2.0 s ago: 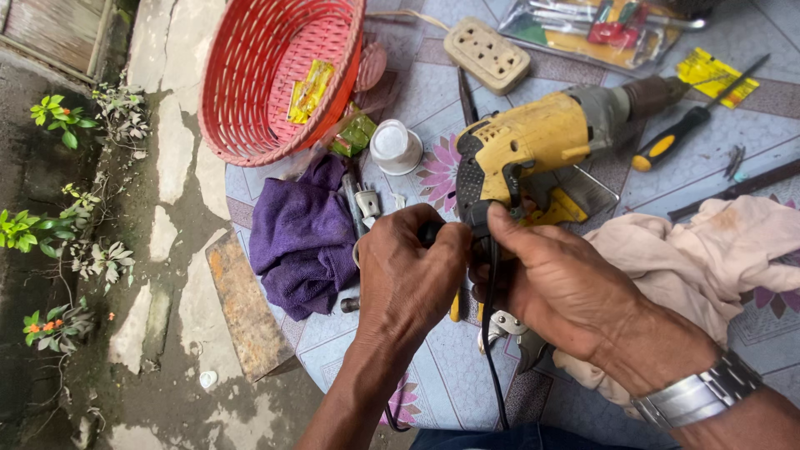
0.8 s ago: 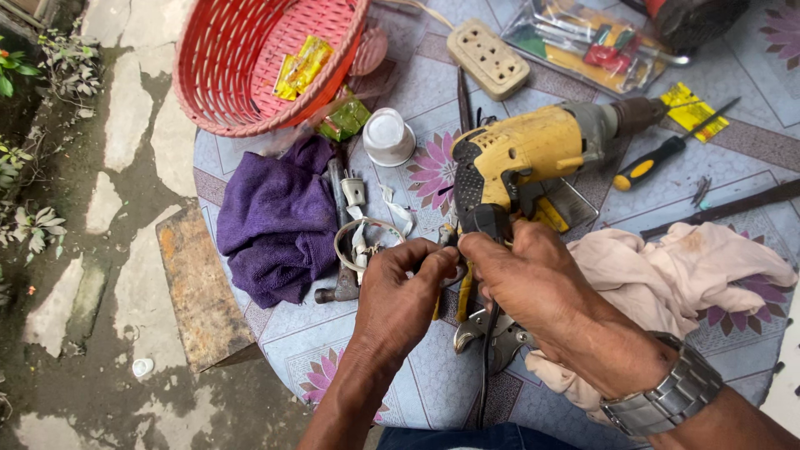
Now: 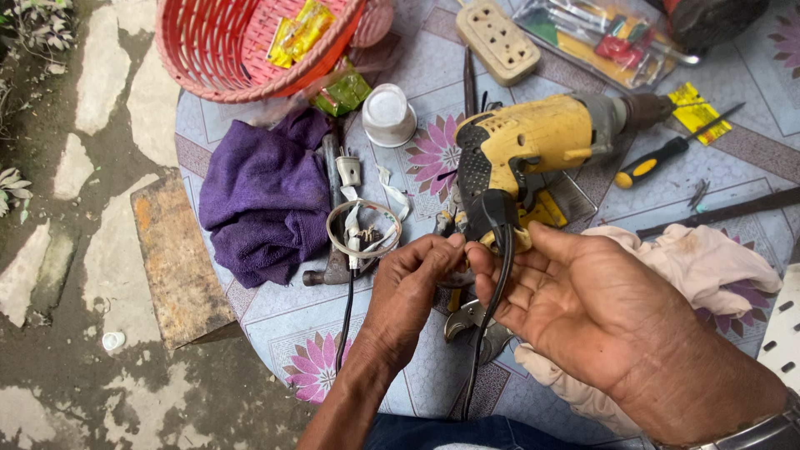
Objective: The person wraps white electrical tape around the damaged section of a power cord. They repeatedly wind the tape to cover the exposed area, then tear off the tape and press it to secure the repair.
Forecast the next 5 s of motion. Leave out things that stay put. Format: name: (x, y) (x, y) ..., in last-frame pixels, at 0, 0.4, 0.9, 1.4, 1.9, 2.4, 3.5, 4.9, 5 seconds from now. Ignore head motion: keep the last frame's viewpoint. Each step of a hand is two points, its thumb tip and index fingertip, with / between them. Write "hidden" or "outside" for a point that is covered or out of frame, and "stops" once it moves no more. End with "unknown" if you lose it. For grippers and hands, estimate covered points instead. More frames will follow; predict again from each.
yellow electric drill with black cord: (535, 140) (537, 139) (539, 138) (543, 136) (550, 130) (570, 124) (559, 134) (546, 136) (546, 136)
black electrical tape roll: (456, 274) (488, 269) (523, 263) (556, 233) (555, 221) (557, 179) hidden hidden hidden
left hand: (453, 238)/(465, 266) (480, 251)/(503, 248) (489, 259)/(510, 254) (497, 247)/(510, 232) (501, 143)/(503, 146) (593, 186)/(556, 186) (503, 212)/(464, 228) (446, 230)/(442, 257) (445, 236)/(443, 259)
right hand: (534, 222)/(497, 230) (531, 229)/(498, 231) (530, 230)/(479, 243) (541, 228)/(513, 233) (531, 237)/(516, 234) (527, 230)/(507, 214) (508, 203)/(477, 227) (520, 229)/(492, 228) (521, 229)/(491, 230)

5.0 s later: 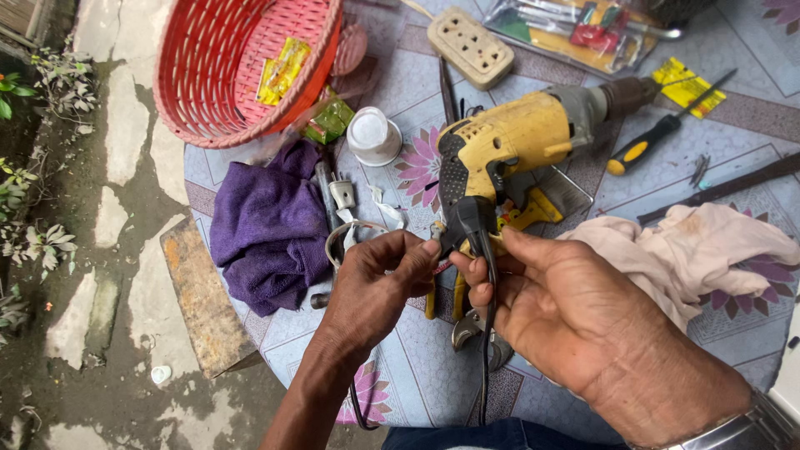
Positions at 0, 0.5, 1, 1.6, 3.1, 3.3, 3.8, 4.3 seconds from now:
yellow electric drill with black cord: (516, 136) (512, 134) (512, 137) (518, 137) (534, 125) (525, 126) (529, 127) (528, 137)
black electrical tape roll: hidden hidden (527, 231) (528, 229) (485, 196) (464, 196) (452, 212) (420, 235)
left hand: (433, 245)/(436, 267) (448, 253)/(463, 265) (482, 257)/(492, 255) (452, 246)/(464, 264) (495, 214)/(469, 206) (483, 207)/(460, 208) (471, 222)/(441, 229) (453, 237)/(440, 243)
right hand: (503, 231)/(476, 235) (515, 232)/(491, 235) (515, 232)/(482, 240) (508, 244)/(486, 249) (515, 239)/(493, 233) (525, 208)/(486, 221) (480, 210)/(462, 221) (482, 205)/(455, 232)

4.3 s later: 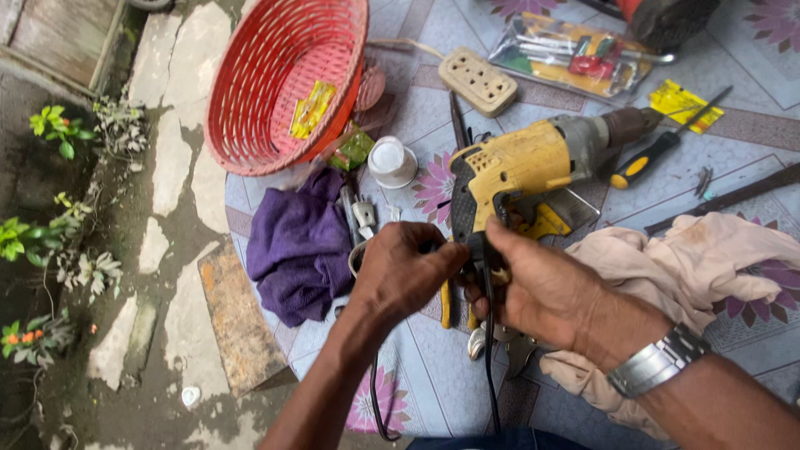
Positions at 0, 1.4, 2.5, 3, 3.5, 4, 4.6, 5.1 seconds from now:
yellow electric drill with black cord: (524, 160) (422, 252) (431, 261) (444, 274) (343, 396) (378, 323) (407, 291) (424, 271)
black electrical tape roll: (431, 247) hidden hidden hidden (395, 260) (382, 291) (395, 316) (395, 316)
white tape roll: (358, 257) (358, 257) (382, 235) (422, 214) (422, 214) (422, 214) (429, 197) (400, 199)
left hand: (460, 249)/(450, 256) (459, 273)/(453, 274) (444, 254)/(426, 271) (401, 240)/(401, 250) (394, 221)/(414, 238) (421, 263)/(417, 258) (443, 206)/(443, 189) (413, 219)/(419, 207)
right hand: (486, 220)/(462, 245) (476, 259)/(491, 284) (482, 247)/(499, 268) (477, 276)/(509, 283) (448, 302)/(466, 286) (471, 260)/(490, 278) (454, 276)/(477, 276) (492, 238)/(529, 220)

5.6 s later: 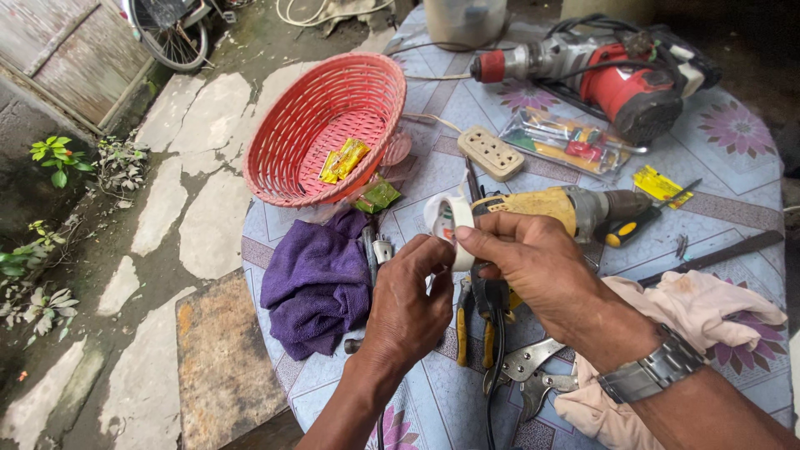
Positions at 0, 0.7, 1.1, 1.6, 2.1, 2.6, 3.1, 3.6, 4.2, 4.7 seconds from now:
white tape roll: (450, 231) (459, 231) (466, 233) (475, 222) (500, 218) (506, 212) (503, 236) (516, 238) (528, 240) (518, 241)
left hand: (444, 274)/(446, 266) (441, 193)/(438, 208) (420, 196)/(421, 207) (431, 187)/(428, 207) (445, 185)/(460, 198) (470, 225)/(465, 219) (461, 233)/(459, 235) (466, 273)/(458, 255) (393, 232)/(396, 207) (354, 216)/(364, 224)
right hand: (461, 230)/(453, 240) (460, 255)/(467, 259) (472, 248)/(488, 257) (488, 230)/(495, 236) (502, 224)/(509, 225) (504, 228)/(516, 228) (485, 238)/(477, 219) (484, 267)/(488, 262) (530, 223)/(524, 215) (511, 226)/(507, 210)

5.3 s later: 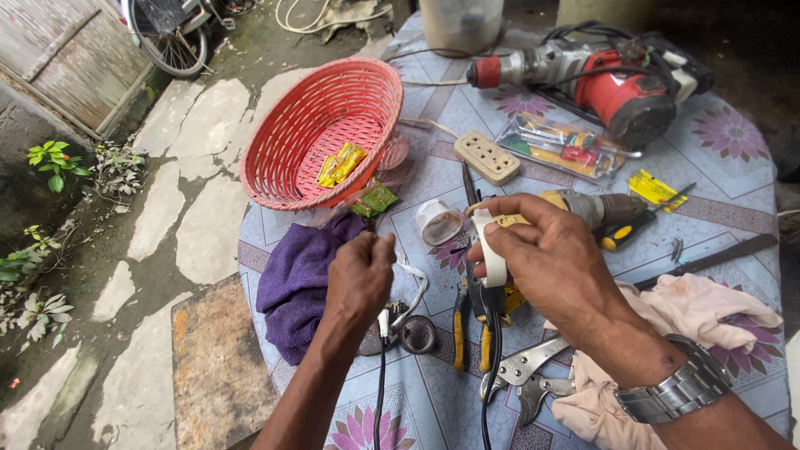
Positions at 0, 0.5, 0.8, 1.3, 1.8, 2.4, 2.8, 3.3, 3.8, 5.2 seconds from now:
white tape roll: (489, 247) (478, 251) (472, 248) (477, 230) (478, 228) (509, 229) (514, 249) (508, 278) hidden (505, 280)
left hand: (391, 235)/(390, 259) (305, 248)/(302, 220) (395, 235)/(408, 229) (469, 245)/(462, 248) (460, 244)/(446, 237) (475, 230)/(469, 230) (487, 243)/(479, 241) (489, 260)/(473, 260) (488, 260)/(468, 248) (489, 256)/(475, 263)
right hand: (482, 223)/(475, 215) (481, 236)/(470, 217) (479, 233)/(473, 214) (483, 211)/(482, 207) (491, 212)/(492, 210) (523, 226)/(522, 214) (524, 251)/(519, 252) (510, 279)/(508, 283) (502, 282)/(498, 288) (503, 285)/(492, 286)

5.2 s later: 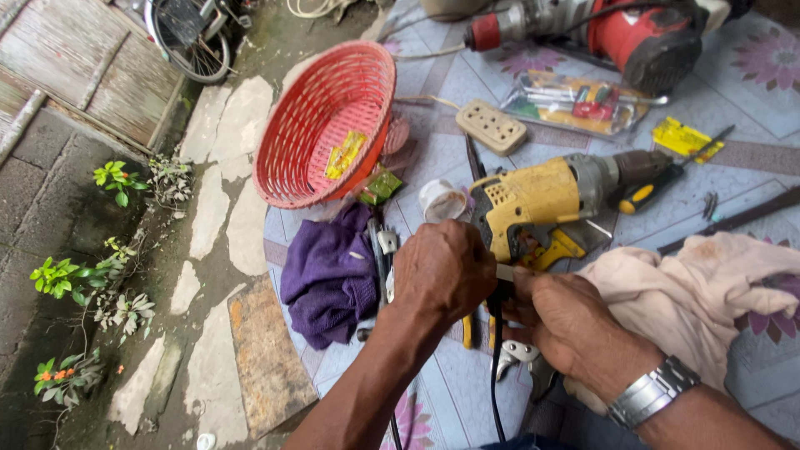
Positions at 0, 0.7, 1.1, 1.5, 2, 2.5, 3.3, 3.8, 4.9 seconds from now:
yellow electric drill with black cord: (534, 195) (531, 205) (531, 205) (535, 200) (533, 199) (538, 202) (522, 212) (515, 209) (509, 195)
white tape roll: (512, 274) (507, 281) (506, 283) (507, 282) (513, 281) (523, 290) (519, 286) (521, 280) (538, 273)
left hand: (485, 255)/(474, 261) (476, 266)/(469, 271) (474, 267)/(466, 273) (478, 269)/(468, 274) (481, 276)/(470, 275) (487, 278)/(475, 280) (469, 288)/(459, 307) (474, 280)/(469, 306) (498, 276)/(518, 281)
right hand: (515, 276)/(506, 277) (514, 277)/(508, 277) (511, 278)/(505, 276) (511, 278)/(505, 273) (514, 272)/(498, 269) (517, 278)/(497, 279) (517, 274)/(496, 281) (516, 267)/(498, 276) (518, 272)/(481, 287)

